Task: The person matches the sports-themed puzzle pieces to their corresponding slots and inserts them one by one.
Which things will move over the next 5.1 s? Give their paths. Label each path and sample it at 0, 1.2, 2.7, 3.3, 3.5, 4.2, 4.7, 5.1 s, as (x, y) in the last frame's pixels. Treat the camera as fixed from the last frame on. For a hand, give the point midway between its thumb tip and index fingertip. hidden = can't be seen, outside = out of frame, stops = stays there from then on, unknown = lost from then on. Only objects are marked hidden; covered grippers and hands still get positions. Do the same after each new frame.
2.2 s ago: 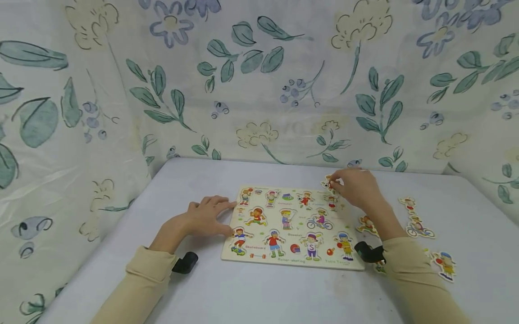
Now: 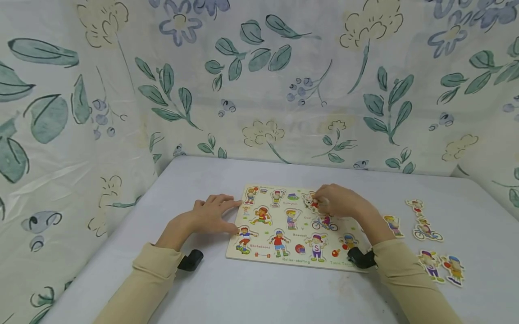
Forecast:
right hand: (302, 204) (300, 199) (307, 189) (339, 176) (361, 172) (387, 180) (398, 191) (401, 198)

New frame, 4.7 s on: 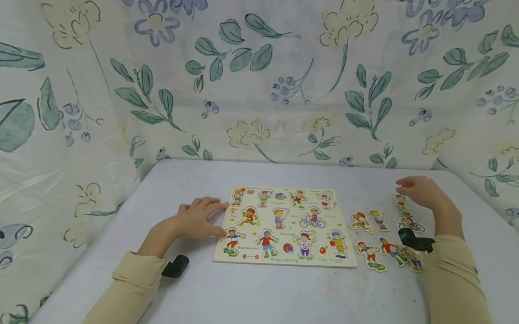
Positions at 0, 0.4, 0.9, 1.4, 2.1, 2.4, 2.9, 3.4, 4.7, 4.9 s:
small child in red puzzle piece: (400, 201) (400, 201) (399, 200) (399, 200) (396, 182) (381, 178) (352, 182) (331, 189) (325, 198) (325, 199)
right hand: (382, 187) (385, 194) (387, 200) (388, 200) (382, 181) (365, 178) (336, 181) (316, 188) (310, 202) (310, 202)

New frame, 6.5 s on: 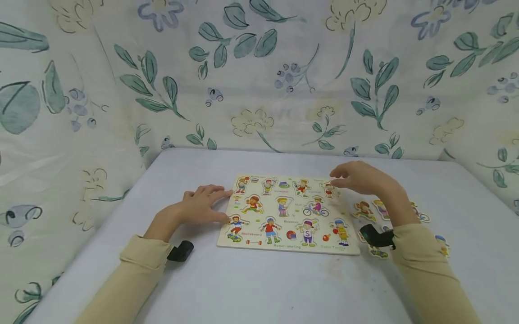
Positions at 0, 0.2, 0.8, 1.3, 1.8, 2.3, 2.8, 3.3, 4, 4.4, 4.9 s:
running child puzzle piece: (363, 211) (363, 211) (363, 211) (364, 211) (363, 211) (363, 208) (353, 201) (321, 190) (281, 193) (255, 201) (253, 203)
right hand: (316, 181) (322, 186) (343, 209) (347, 212) (348, 210) (346, 208) (337, 201) (305, 189) (267, 190) (246, 196) (240, 200)

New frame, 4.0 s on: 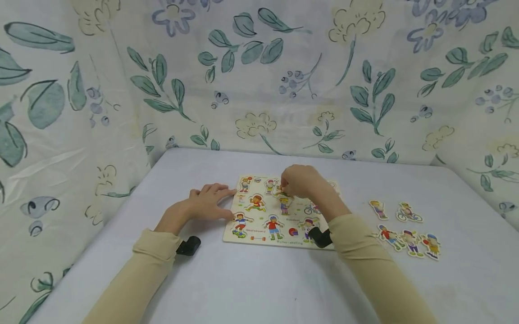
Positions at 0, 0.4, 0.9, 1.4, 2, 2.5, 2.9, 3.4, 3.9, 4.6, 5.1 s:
running child puzzle piece: (284, 193) (258, 200) stops
right hand: (270, 189) (250, 195) (244, 199) (241, 198) (244, 199) (247, 200) (258, 198) (278, 195) (302, 190) (345, 185) (362, 198)

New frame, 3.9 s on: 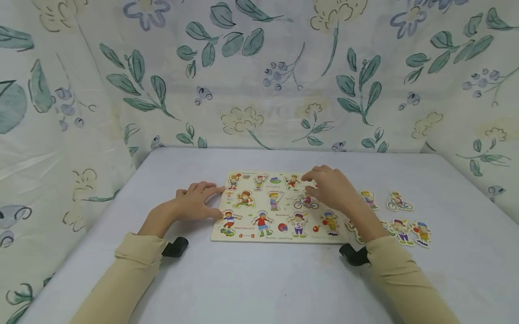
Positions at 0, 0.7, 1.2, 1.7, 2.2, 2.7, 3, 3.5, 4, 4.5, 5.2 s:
blond child in purple puzzle piece: (369, 200) (369, 200) (369, 200) (369, 200) (370, 198) (368, 197) (367, 197) (363, 194) (355, 187) (334, 186) (286, 189)
right hand: (291, 185) (334, 178) (352, 190) (353, 198) (355, 198) (352, 195) (351, 194) (347, 193) (339, 187) (319, 186) (272, 189)

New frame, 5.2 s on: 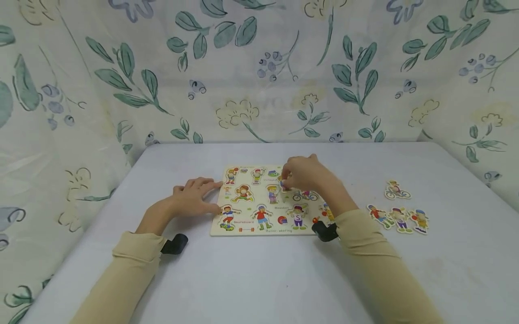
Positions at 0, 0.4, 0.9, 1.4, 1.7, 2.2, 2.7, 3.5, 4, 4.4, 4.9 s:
blond child in purple puzzle piece: (285, 183) (273, 191) stops
right hand: (270, 183) (261, 190) (258, 193) (259, 193) (259, 192) (258, 197) (257, 193) (281, 182) (326, 166) (353, 170) (374, 183)

